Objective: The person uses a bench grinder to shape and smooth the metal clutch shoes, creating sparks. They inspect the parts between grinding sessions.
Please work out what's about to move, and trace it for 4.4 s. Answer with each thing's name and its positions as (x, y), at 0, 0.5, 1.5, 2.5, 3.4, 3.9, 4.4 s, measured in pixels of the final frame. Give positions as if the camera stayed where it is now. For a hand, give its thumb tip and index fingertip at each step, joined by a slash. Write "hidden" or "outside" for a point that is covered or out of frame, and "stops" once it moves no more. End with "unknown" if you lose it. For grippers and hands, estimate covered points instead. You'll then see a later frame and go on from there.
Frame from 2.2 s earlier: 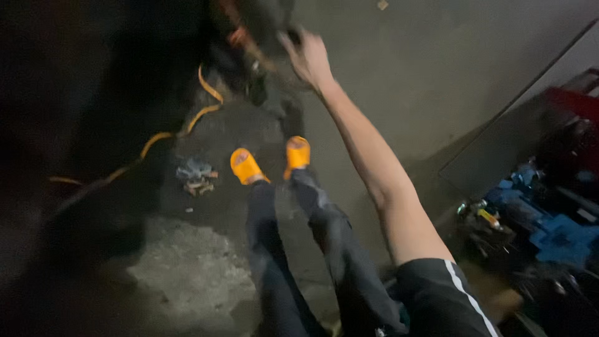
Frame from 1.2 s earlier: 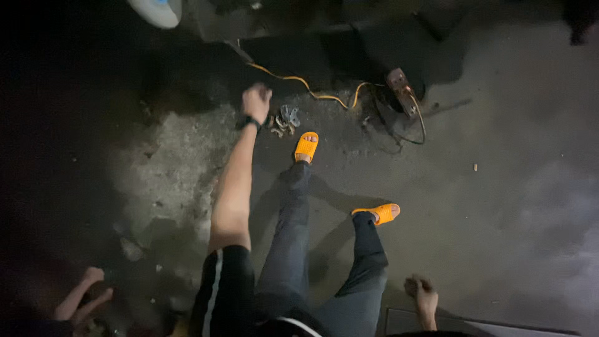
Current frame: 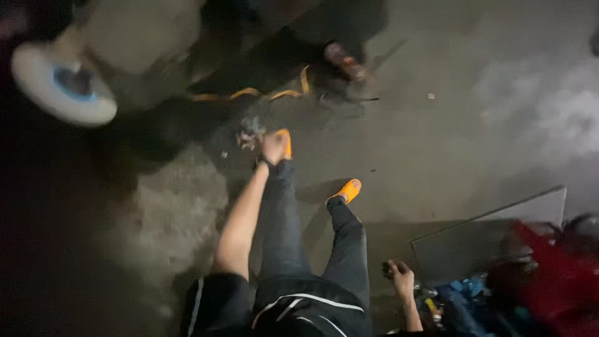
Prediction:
left hand: (285, 131)/(285, 144) (271, 194)/(271, 203) (304, 125)/(304, 125) (477, 59)/(482, 60) (385, 51)/(389, 52) (437, 42)/(449, 41) outside
right hand: (388, 261)/(385, 261) (410, 214)/(408, 213) (467, 135)/(466, 138) unknown

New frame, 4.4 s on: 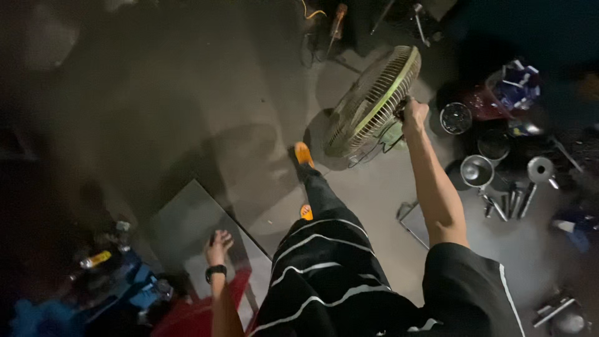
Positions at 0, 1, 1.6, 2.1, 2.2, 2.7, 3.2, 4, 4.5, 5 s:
green pedestal fan: (376, 108) (396, 142) (399, 126) (419, 125) (421, 122) (402, 132) stops
black fan plug and cord: hidden hidden hidden hidden hidden hidden hidden (500, 151) (458, 177) (379, 202)
left hand: (222, 261)/(224, 259) (335, 222)/(338, 229) (345, 217)/(350, 223) (351, 225)/(353, 230) (347, 221)/(348, 226) (347, 212)/(352, 215) (346, 209)/(349, 211) (346, 204)/(346, 207) (353, 201)/(356, 202) (358, 186)/(361, 189)
right hand: (400, 110)/(399, 118) (387, 132)/(394, 137) (391, 119)/(393, 125) (413, 126)/(407, 134) (412, 118)/(409, 126) (392, 124)/(390, 131) (440, 239)/(441, 238) (495, 160)/(506, 149) (456, 179)/(455, 181) (385, 194)/(386, 198)

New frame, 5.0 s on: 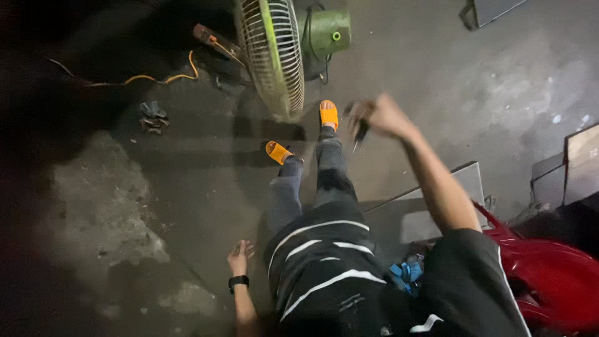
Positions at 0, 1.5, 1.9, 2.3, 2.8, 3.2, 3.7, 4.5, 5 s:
black fan plug and cord: (361, 129) hidden (404, 109) (258, 148) (243, 52) (252, 46) (251, 44) hidden hidden
left hand: (244, 242)/(247, 242) (278, 296)/(282, 293) (213, 226)/(214, 224) (193, 218)/(199, 216) (179, 150)/(180, 144) (168, 133)/(165, 123) (174, 131)/(170, 119) (176, 128)/(172, 127) (189, 129)/(186, 121)

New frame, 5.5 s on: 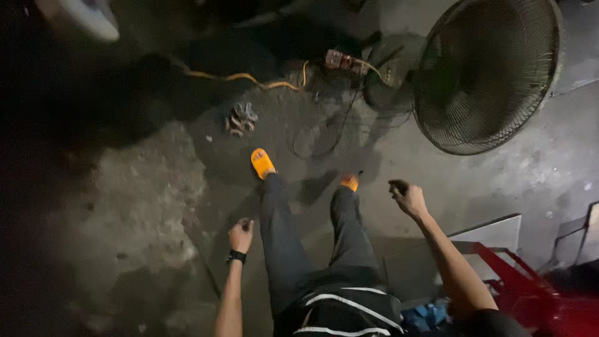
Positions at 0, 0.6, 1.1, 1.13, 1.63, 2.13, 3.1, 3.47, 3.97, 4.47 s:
green pedestal fan: (477, 77) (477, 77) (477, 77) (477, 77) (477, 77) (477, 77) (459, 59) (436, 55) (392, 58) (389, 60)
red power strip with orange cord: (346, 63) (348, 65) (350, 66) (350, 65) (296, 52) (265, 33) stops
left hand: (254, 222)/(250, 222) (342, 188)/(336, 178) (342, 167)/(332, 156) (341, 165)/(332, 154) (335, 160)/(324, 149) (304, 153)/(296, 151) (347, 290)/(349, 288) (353, 292)/(347, 291) (362, 298)/(359, 293) (361, 303)/(346, 302)
right hand: (389, 188)/(394, 195) (354, 68)/(349, 66) (344, 72)/(348, 54) (343, 73)/(345, 54) (294, 49)/(300, 47) (283, 92)/(288, 95) (521, 39)/(522, 53) (490, 28)/(486, 38) (432, 39)/(429, 52) (433, 32)/(431, 38)

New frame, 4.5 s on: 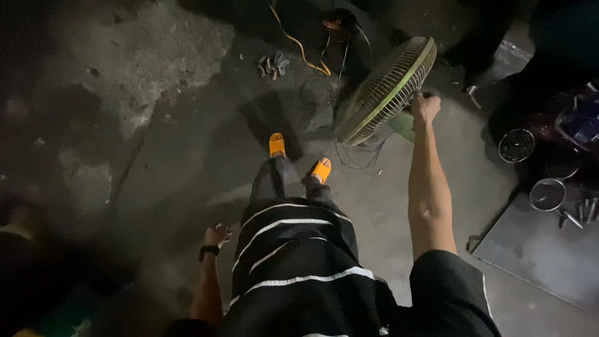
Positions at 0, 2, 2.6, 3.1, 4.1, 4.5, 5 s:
green pedestal fan: (387, 94) (418, 157) stops
bunch of metal clutch shoes: (268, 67) (268, 67) (262, 70) (256, 72) (239, 71) (197, 82) (176, 72)
curved metal clutch shoe: hidden hidden hidden (276, 88) (267, 96) (243, 77) (286, 42)
left hand: (233, 241)/(223, 232) (195, 120)/(198, 123) (265, 74)/(263, 67) (259, 72)/(263, 72) (241, 62)/(236, 75) (203, 71)/(207, 82) (179, 73)/(188, 74)
right hand: (420, 95)/(417, 98) (306, 53)/(311, 58) (262, 94)/(266, 90) (274, 89)/(282, 85) (272, 87)/(276, 100) (239, 66)/(244, 71) (292, 33)/(293, 41)

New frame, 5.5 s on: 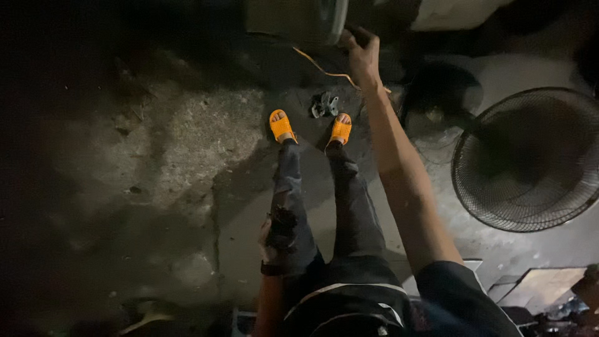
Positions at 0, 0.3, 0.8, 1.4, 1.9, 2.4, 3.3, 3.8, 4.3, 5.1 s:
bunch of metal clutch shoes: (281, 231) (251, 226) (247, 219) (259, 224) (267, 225) (285, 162) (293, 156) (262, 177) (250, 183) (241, 182)
curved metal clutch shoe: (350, 39) (354, 41) (354, 50) (351, 81) (354, 45) (308, 151) (322, 167) (347, 48) stops
left hand: (279, 227)/(274, 216) (242, 220)/(256, 216) (235, 229)/(248, 208) (248, 216)/(262, 207) (266, 217)/(267, 210) (311, 176)/(304, 160) (313, 153)/(309, 151) (271, 171)/(272, 172) (259, 179)/(260, 178) (251, 177)/(260, 174)
right hand: (344, 34)/(348, 44) (344, 34)/(338, 35) (346, 41)/(343, 49) (357, 81)/(351, 82) (343, 35)/(348, 32) (313, 145)/(319, 143) (327, 164)/(323, 167) (340, 40)/(339, 36) (344, 43)/(342, 50) (345, 41)/(341, 47)

